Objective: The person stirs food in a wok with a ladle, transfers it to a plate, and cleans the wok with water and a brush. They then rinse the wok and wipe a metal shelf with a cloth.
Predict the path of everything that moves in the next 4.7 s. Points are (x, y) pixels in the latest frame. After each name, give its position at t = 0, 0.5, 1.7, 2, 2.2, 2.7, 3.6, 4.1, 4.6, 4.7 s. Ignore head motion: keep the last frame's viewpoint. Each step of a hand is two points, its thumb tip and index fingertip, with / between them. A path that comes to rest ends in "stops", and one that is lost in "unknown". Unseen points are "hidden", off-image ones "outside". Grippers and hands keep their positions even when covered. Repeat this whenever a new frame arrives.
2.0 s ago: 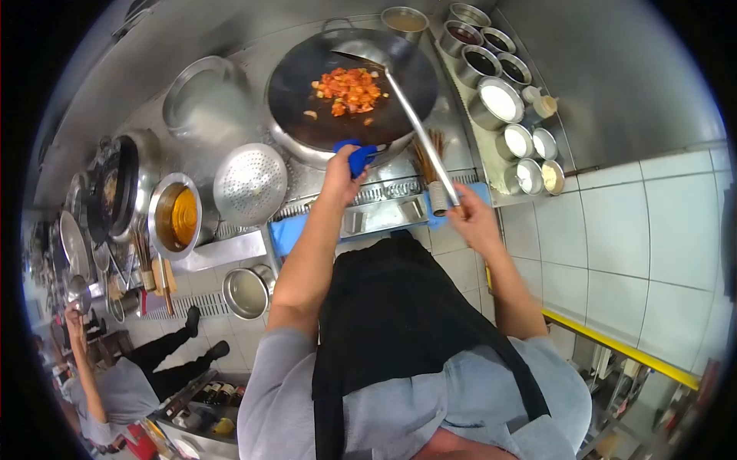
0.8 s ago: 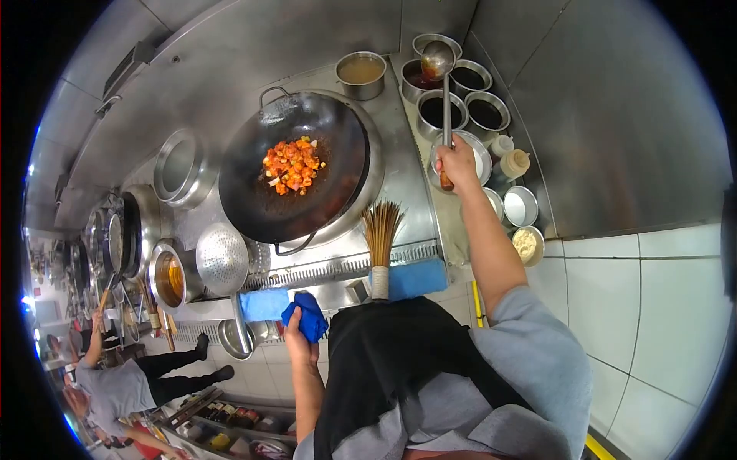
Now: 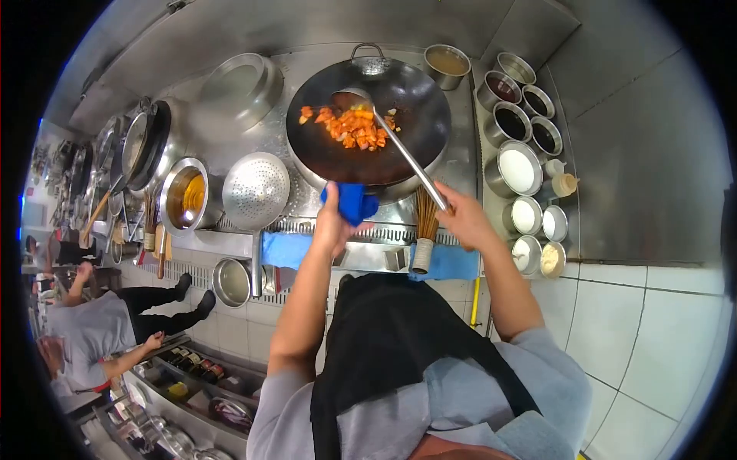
steel ladle with wooden grip: (398, 145) (394, 176) (391, 173) (410, 161) (432, 154) (414, 122) (396, 170) stops
dark blue cloth: (351, 202) (364, 210) (360, 223) (361, 215) (360, 192) (338, 293) (290, 436) outside outside outside
left hand: (334, 182)/(353, 186) (359, 202)/(363, 199) (354, 213)/(358, 210) (357, 202)/(360, 201) (349, 177)/(357, 178) (324, 279)/(331, 275) (285, 436)/(274, 437) outside outside outside
right hand: (439, 212)/(434, 181) (448, 251)/(438, 216) (438, 241)/(427, 207) (452, 254)/(453, 218) (439, 222)/(446, 192) (438, 177)/(435, 150) (334, 380)/(315, 373) (348, 327)/(341, 322) (264, 327)/(261, 323) (226, 360)/(222, 355)

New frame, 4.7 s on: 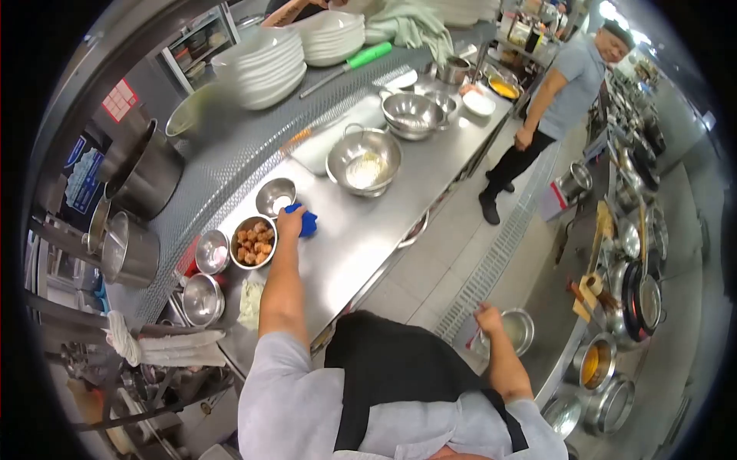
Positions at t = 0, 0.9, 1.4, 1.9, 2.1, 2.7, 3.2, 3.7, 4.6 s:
steel ladle with wooden grip: outside outside outside outside outside outside outside outside (588, 426)
dark blue cloth: (304, 221) (334, 278) (344, 276) (349, 269) (349, 273) (440, 349) (447, 442) outside (538, 423)
left hand: (301, 204)/(282, 206) (325, 265)/(321, 268) (339, 261)/(311, 261) (351, 250)/(330, 242) (358, 258)/(345, 245) (460, 343)/(456, 337) (465, 441)/(462, 431) outside (547, 426)/(545, 418)
right hand: (470, 311)/(473, 303) (347, 40)/(340, 22) (406, 189)/(392, 182) (433, 198)/(426, 186) (422, 249)/(418, 237) (491, 405)/(499, 393) outside outside (562, 443)/(566, 437)

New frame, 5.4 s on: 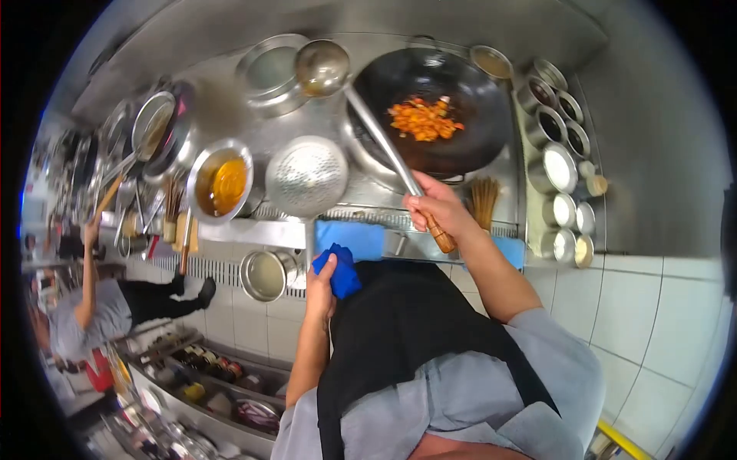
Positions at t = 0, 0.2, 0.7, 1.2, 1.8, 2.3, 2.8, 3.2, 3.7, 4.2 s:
black wok: (431, 112) (431, 112) (434, 123) (432, 139) (432, 144) (429, 145) (431, 115) (435, 116) (435, 130) (434, 134)
steel ladle with wooden grip: (377, 135) (498, 127) (525, 185) (504, 174) (493, 188) (501, 182) (512, 162) (496, 128) (510, 200) (494, 224)
dark blue cloth: (339, 269) (397, 226) (446, 203) (436, 237) (427, 242) (425, 245) (423, 185) (428, 191) (438, 207) (433, 216)
orange stir-fried food: (424, 118) (424, 118) (429, 124) (432, 87) (442, 91) (439, 87) (430, 112) (420, 111) (429, 137) (433, 136)
left hand: (332, 250)/(333, 247) (374, 202)/(390, 207) (444, 187)/(445, 186) (433, 220)/(438, 214) (425, 224)/(428, 223) (425, 223)/(428, 218) (414, 168)/(423, 172) (411, 166)/(430, 174) (436, 193)/(437, 193) (432, 198)/(437, 201)
right hand: (409, 194)/(395, 172) (470, 177)/(471, 154) (547, 250)/(540, 217) (524, 245)/(523, 211) (516, 264)/(517, 228) (508, 247)/(511, 216) (492, 205)/(498, 181) (487, 170)/(485, 145) (540, 256)/(531, 225) (531, 275)/(527, 243)

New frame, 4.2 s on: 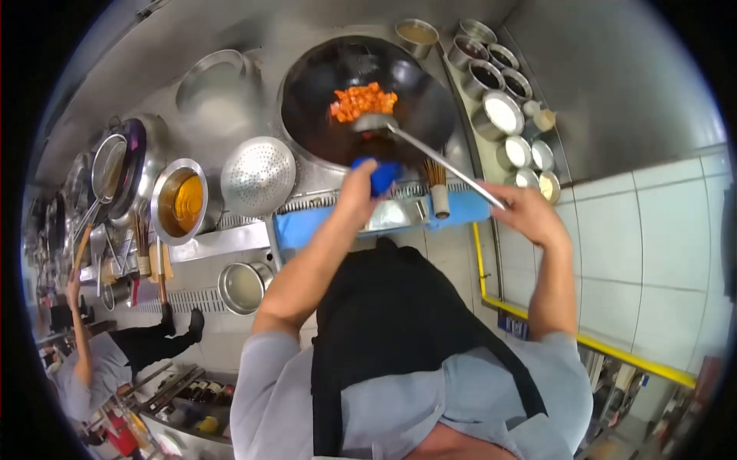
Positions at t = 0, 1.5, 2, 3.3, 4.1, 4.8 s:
black wok: (367, 103) (361, 93) (371, 85) (363, 92) (395, 117) (391, 111)
steel ladle with wooden grip: (428, 152) (426, 127) (405, 109) (420, 125) (394, 157) (415, 148)
dark blue cloth: (379, 175) (372, 161) (375, 149) (373, 160) (357, 188) (370, 185)
orange stir-fried food: (364, 102) (350, 91) (362, 89) (357, 95) (379, 106) (358, 111)
left hand: (373, 157)/(379, 160) (366, 149)/(370, 152) (374, 130)/(375, 139) (367, 143)/(372, 146) (354, 175)/(354, 173) (369, 174)/(366, 171)
right hand: (490, 204)/(477, 173) (458, 195)/(459, 167) (436, 165)/(431, 139) (455, 201)/(456, 170) (389, 194)/(390, 169) (409, 224)/(410, 222)

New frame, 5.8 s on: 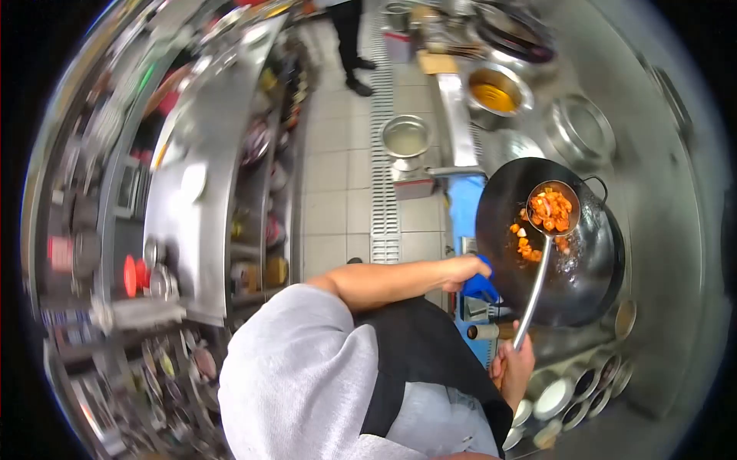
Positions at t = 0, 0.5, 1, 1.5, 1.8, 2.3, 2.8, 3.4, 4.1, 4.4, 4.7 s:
black wok: (546, 242) (246, 207) (197, 270) (219, 264) (218, 253) (212, 241) (251, 228) (286, 239) (305, 241) (296, 235) (296, 228)
steel ladle with wooden grip: (540, 274) (262, 204) (184, 177) (198, 169) (198, 165) (213, 171) (269, 260) (354, 220) (337, 267) (353, 210) (352, 230)
dark blue cloth: (480, 282) (269, 298) (247, 324) (279, 300) (276, 293) (261, 295) (280, 299) (318, 304) (327, 301) (326, 301) (323, 287)
orange stir-fried food: (550, 212) (250, 150) (180, 165) (188, 178) (193, 182) stops
left hand: (486, 272)/(487, 273) (264, 295)/(266, 291) (240, 323)/(238, 320) (270, 300)/(268, 304) (266, 292)/(264, 294) (250, 292)/(251, 288) (272, 296)/(274, 293) (306, 296)/(309, 294) (314, 292)/(317, 293) (313, 294)/(316, 292) (311, 279)/(315, 281)
right hand: (506, 338)/(512, 319) (305, 275)/(300, 249) (201, 185)/(201, 186) (223, 173)/(214, 166) (224, 167)/(213, 157) (259, 196)/(252, 180) (308, 299)/(300, 272) (390, 260)/(380, 234) (387, 275)/(369, 270) (396, 242)/(381, 223) (393, 251)/(380, 232)

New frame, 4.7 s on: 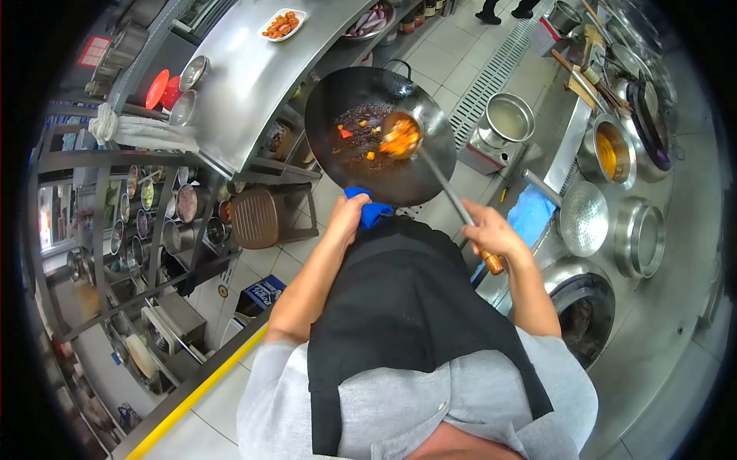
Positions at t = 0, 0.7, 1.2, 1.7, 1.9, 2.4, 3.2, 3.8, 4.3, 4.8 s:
black wok: (380, 136) (374, 149) (390, 137) (389, 134) (396, 134) (400, 150) (386, 153) (339, 126) (339, 131) (336, 132)
steel ladle with wooden grip: (439, 178) (431, 171) (403, 165) (416, 171) (416, 159) (447, 182) (376, 123) (260, 40) stops
dark blue cloth: (370, 209) (359, 222) (364, 201) (366, 207) (369, 200) (363, 210) (362, 204) (309, 178) (306, 182) (304, 184)
left hand: (363, 195)/(365, 199) (353, 207)/(356, 208) (362, 188)/(361, 192) (361, 193)/(362, 195) (365, 187)/(362, 189) (358, 197)/(360, 199) (356, 189)/(359, 192) (307, 168)/(310, 172) (304, 172)/(308, 175) (302, 172)/(307, 175)
right hand: (465, 226)/(461, 197) (455, 218)/(446, 195) (439, 225)/(427, 195) (442, 223)/(432, 193) (446, 225)/(433, 191) (462, 233)/(453, 204) (402, 190)/(400, 154) (268, 69)/(277, 46) (270, 73)/(274, 47) (272, 74)/(273, 49)

